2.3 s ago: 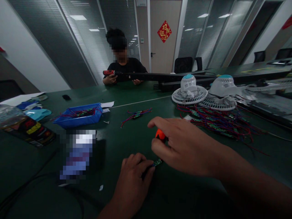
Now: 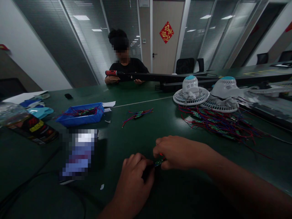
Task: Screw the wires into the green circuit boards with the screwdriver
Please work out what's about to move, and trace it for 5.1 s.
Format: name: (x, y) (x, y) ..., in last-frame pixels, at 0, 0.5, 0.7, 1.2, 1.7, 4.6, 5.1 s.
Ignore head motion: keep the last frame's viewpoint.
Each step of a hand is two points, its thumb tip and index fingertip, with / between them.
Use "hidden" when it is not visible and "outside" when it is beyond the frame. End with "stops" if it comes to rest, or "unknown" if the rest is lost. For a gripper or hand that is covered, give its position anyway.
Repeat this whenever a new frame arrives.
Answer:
right hand: (165, 166)/(160, 162) (161, 164)/(159, 166) (161, 163)/(158, 165) (160, 163)/(157, 165) (161, 166)/(156, 164) (191, 105)/(191, 100) (198, 124)/(196, 119)

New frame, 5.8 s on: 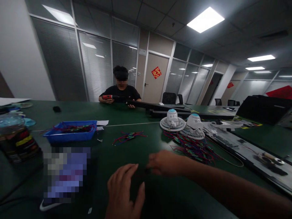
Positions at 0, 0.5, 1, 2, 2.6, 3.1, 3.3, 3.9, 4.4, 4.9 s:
orange and black screwdriver: hidden (155, 148) (146, 157) (146, 158) (151, 156) (151, 156) (148, 160) (150, 158) (150, 155) (150, 159)
green circuit board with wires: (148, 171) (146, 182) stops
left hand: (138, 184)/(138, 167) (139, 188)/(142, 186) (139, 189)/(143, 189) (139, 189)/(142, 190) (141, 188)/(145, 188) stops
right hand: (153, 172)/(148, 170) (152, 138)/(145, 140) (141, 145)/(138, 152) (142, 141)/(141, 147) (146, 143)/(145, 153) (145, 144)/(146, 160) (140, 146)/(141, 162) (145, 151)/(147, 153) (145, 154)/(148, 157) (144, 154)/(146, 155)

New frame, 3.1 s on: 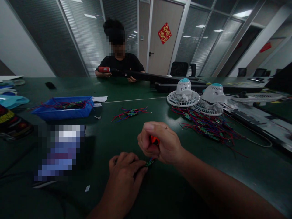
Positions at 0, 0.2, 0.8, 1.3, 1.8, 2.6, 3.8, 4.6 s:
orange and black screwdriver: (154, 141) (148, 147) (153, 141) (153, 137) (153, 142) (153, 142) (153, 139) (153, 139)
right hand: (144, 124)/(146, 146) (136, 126)/(139, 148) (145, 132)/(149, 133) (145, 137)/(150, 139) (145, 136)/(148, 137) (144, 132)/(147, 135) (146, 138)/(144, 129) (145, 137)/(146, 132)

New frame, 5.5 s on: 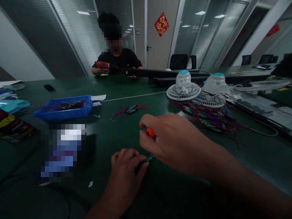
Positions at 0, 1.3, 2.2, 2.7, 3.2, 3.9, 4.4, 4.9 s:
right hand: (142, 131)/(147, 133) (134, 132)/(147, 135) (143, 134)/(145, 133) (141, 130)/(145, 134) (128, 135)/(148, 143) (138, 135)/(148, 140) (139, 132)/(147, 138) (130, 136)/(153, 142)

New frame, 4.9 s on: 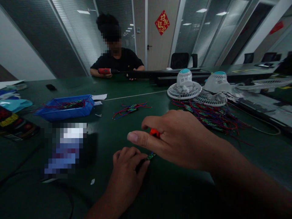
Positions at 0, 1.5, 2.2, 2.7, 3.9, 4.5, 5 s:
orange and black screwdriver: (154, 134) (149, 133) (150, 132) (150, 133) (149, 136) (148, 131) (151, 130)
right hand: (132, 134)/(154, 140) (140, 133)/(137, 121) (141, 129)/(138, 121) (127, 132)/(148, 139) (134, 133)/(152, 139) (137, 131)/(148, 137) (143, 129)/(148, 135)

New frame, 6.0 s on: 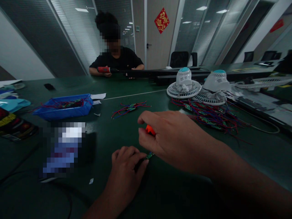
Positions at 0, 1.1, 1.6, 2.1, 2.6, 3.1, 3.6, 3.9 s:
right hand: (141, 130)/(143, 130) (145, 135)/(150, 135) (141, 130)/(151, 135) (140, 132)/(147, 131) (141, 129)/(145, 128) (135, 130)/(148, 134) (143, 127)/(148, 129) (146, 129)/(148, 127)

